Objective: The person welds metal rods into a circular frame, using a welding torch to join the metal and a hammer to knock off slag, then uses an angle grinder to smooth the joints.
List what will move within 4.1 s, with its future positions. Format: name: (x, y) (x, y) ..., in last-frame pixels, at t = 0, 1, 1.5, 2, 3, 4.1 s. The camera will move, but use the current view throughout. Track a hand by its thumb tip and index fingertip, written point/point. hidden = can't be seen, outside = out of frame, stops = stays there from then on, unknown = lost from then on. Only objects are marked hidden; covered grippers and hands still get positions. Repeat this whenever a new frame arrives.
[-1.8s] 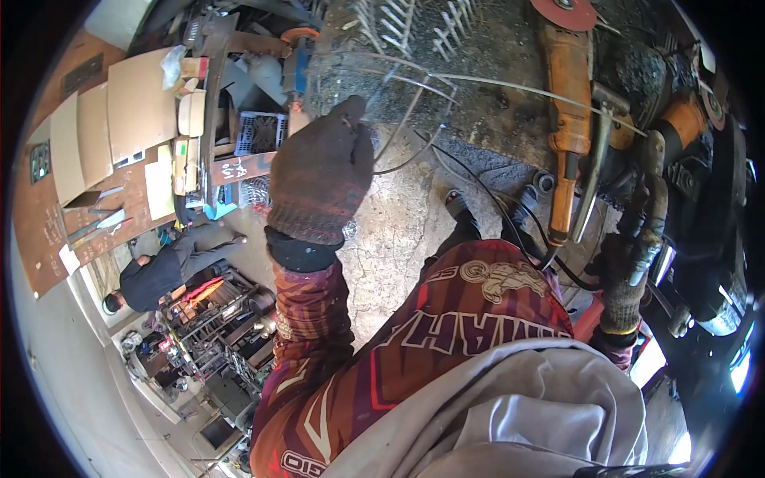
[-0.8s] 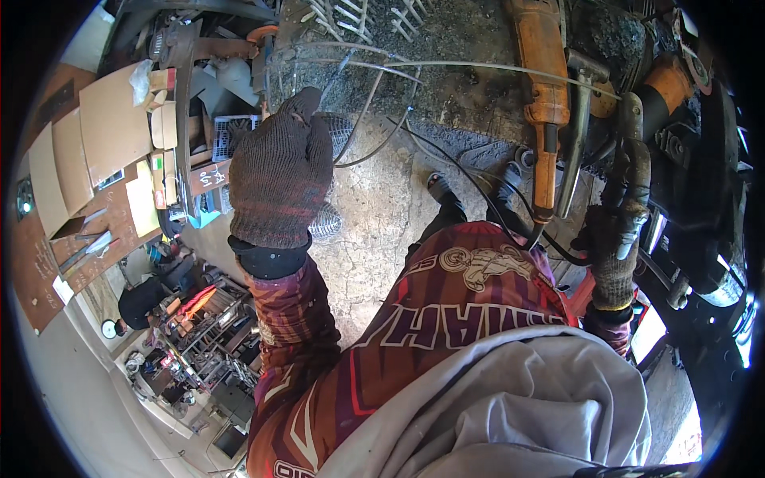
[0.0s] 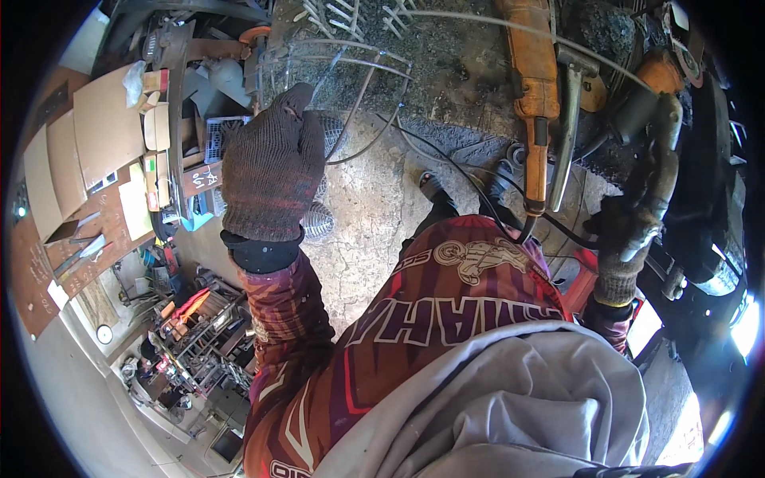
welding electrode holder: (659, 177) (634, 143) (631, 144) (633, 140) (638, 168) (633, 161)
left hand: (303, 117)/(304, 94) (317, 111)/(306, 96) (313, 111)/(306, 93) (319, 104)/(309, 87) (307, 113)/(311, 87) (297, 127)/(288, 107)
right hand: (610, 205)/(629, 169) (611, 183)/(652, 152) (619, 183)/(648, 151) (617, 184)/(645, 164) (600, 207)/(596, 195) (607, 200)/(603, 193)

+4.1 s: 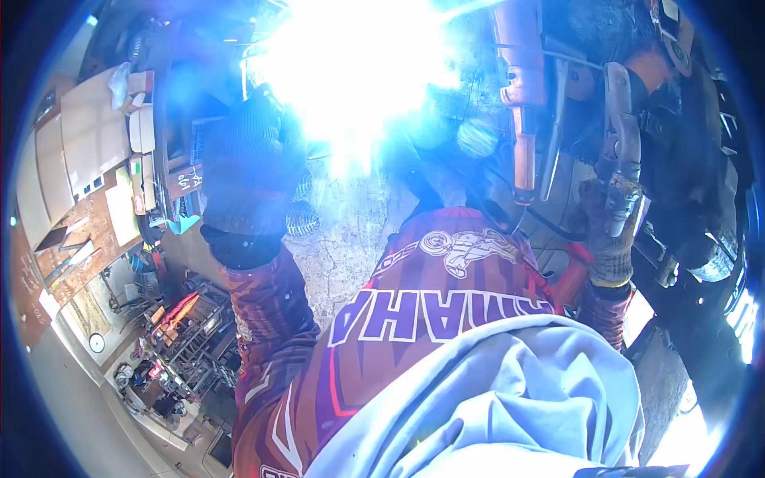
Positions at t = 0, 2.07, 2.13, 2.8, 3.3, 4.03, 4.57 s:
left hand: (279, 122)/(270, 101) (292, 112)/(288, 93) (292, 111)/(288, 93) (286, 113)/(284, 90) (294, 112)/(288, 90) (295, 111)/(286, 98) (280, 118)/(284, 94)

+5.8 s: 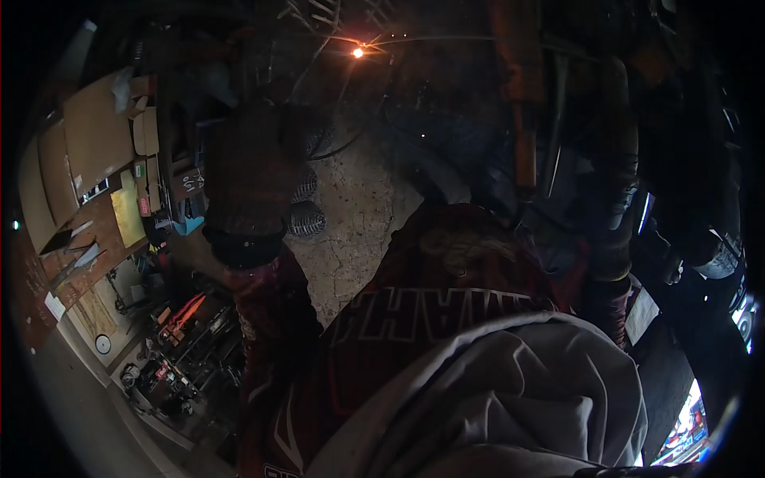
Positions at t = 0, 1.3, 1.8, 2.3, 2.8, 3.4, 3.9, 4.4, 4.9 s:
welding electrode holder: (619, 143) (625, 144) (613, 143) (608, 140) (618, 144) (632, 154) (626, 151) (621, 148) (617, 146)
short straight metal rod: (310, 66) hidden (308, 66) (308, 67) (309, 69) (303, 69) (347, 82) (376, 67) (369, 75)
left hand: (293, 113)/(293, 88) (285, 120)/(280, 102) (277, 118)/(288, 93) (286, 101)/(291, 74) (292, 112)/(290, 87) (277, 108)/(277, 92) (326, 116)/(314, 109) (366, 97)/(348, 81) (359, 120)/(350, 100)
right hand: (599, 188)/(597, 174) (616, 187)/(603, 174) (582, 185)/(579, 174) (584, 186)/(588, 167) (600, 188)/(587, 168) (600, 185)/(591, 169) (580, 184)/(583, 172) (580, 183)/(579, 171) (579, 183)/(578, 169)

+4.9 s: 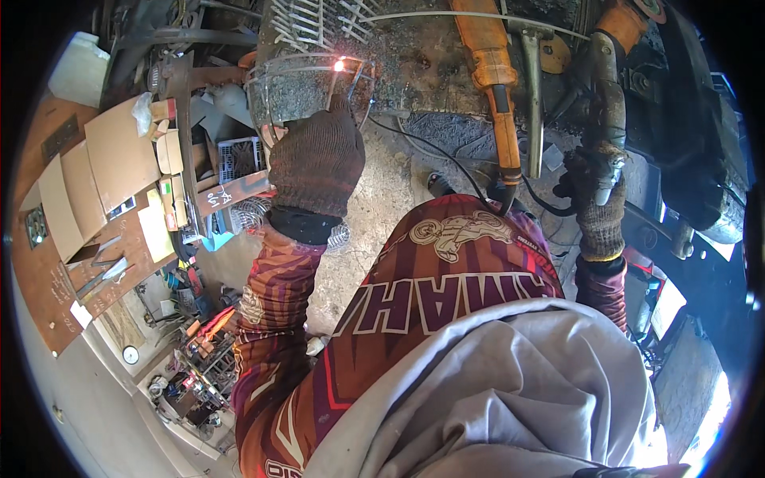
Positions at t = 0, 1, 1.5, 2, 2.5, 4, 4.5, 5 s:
welding electrode holder: (608, 117) (437, 151) (237, 252) (246, 252) (249, 242) (260, 163) stops
short straight metal rod: (354, 84) (281, 146) (254, 175) (236, 195) (243, 181) (265, 96) (266, 97) (267, 102)
metal-handled hammer: (533, 96) (533, 96) (533, 96) (544, 64) (559, 74) hidden hidden hidden
left hand: (349, 124)/(340, 107) (416, 240)/(417, 210) (327, 248)/(306, 222) (282, 251)/(269, 225) (287, 237)/(277, 213) (304, 158)/(293, 138) stops
right hand: (575, 161)/(573, 148) (440, 235)/(466, 160) (282, 292)/(265, 244) (535, 90)/(556, 87) (548, 91)/(568, 77) unknown

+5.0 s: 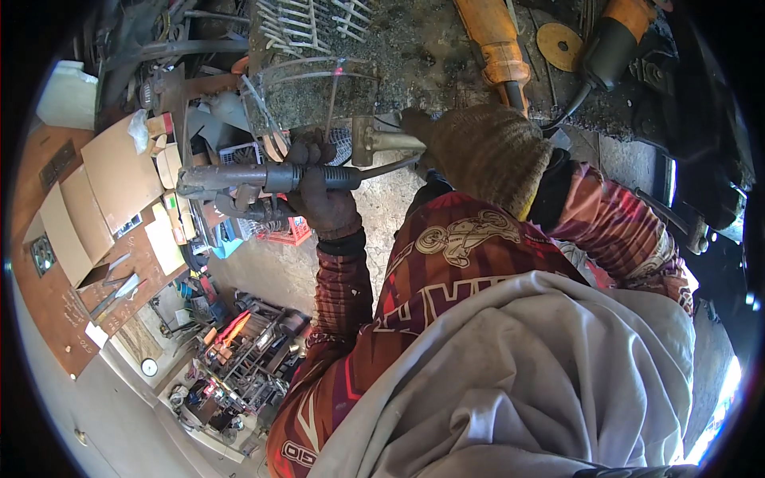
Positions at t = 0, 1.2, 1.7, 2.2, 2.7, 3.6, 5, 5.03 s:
welding electrode holder: (263, 178) (233, 222) (206, 204) (233, 193) (166, 201) (179, 88) (235, 67) (230, 71)
circular metal rod frame: (316, 105) (305, 104) (305, 104) (305, 104) (305, 104) (305, 104) (293, 112) (287, 111)
short straight metal rod: (263, 110) (234, 145) (229, 139) (254, 163) (296, 187) hidden (263, 187) (261, 180)
left hand: (311, 165)/(300, 143) (274, 214)/(267, 193) (251, 216)/(245, 198) (272, 231)/(274, 221) (197, 209)/(190, 191) (197, 114)/(207, 85) (247, 103)/(249, 77) (245, 106)/(248, 82)

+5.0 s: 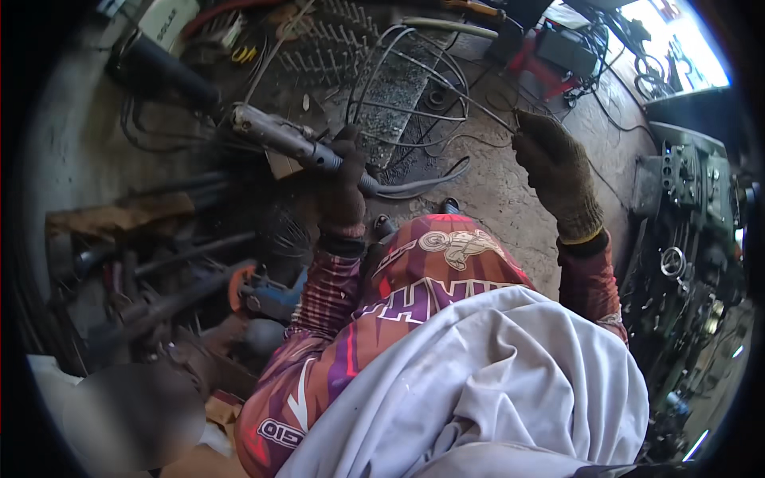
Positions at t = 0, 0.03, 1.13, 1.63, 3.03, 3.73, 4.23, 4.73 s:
welding electrode holder: (299, 143) (296, 152) (307, 132) (308, 130) (301, 144) (265, 180) (275, 144) (252, 149)
circular metal rod frame: (409, 86) (404, 89) (394, 107) (398, 103) (397, 96) (391, 83) stops
short straight metal rod: (476, 104) (468, 104) (370, 86) (379, 86) (382, 88) (381, 88) (392, 94) (392, 94)
left hand: (347, 156)/(321, 141) (351, 157)/(326, 143) (367, 143)/(356, 140) (370, 140)/(360, 140) (366, 147)/(359, 146) (330, 178)/(312, 167) (328, 169)/(317, 151) (303, 172)/(298, 157)
right hand: (513, 141)/(512, 120) (510, 140)/(509, 118) (405, 81)/(393, 65) (418, 94)/(407, 76) (419, 99)/(420, 82) (413, 99)/(418, 85) (434, 111)/(433, 92) (432, 114)/(433, 97)

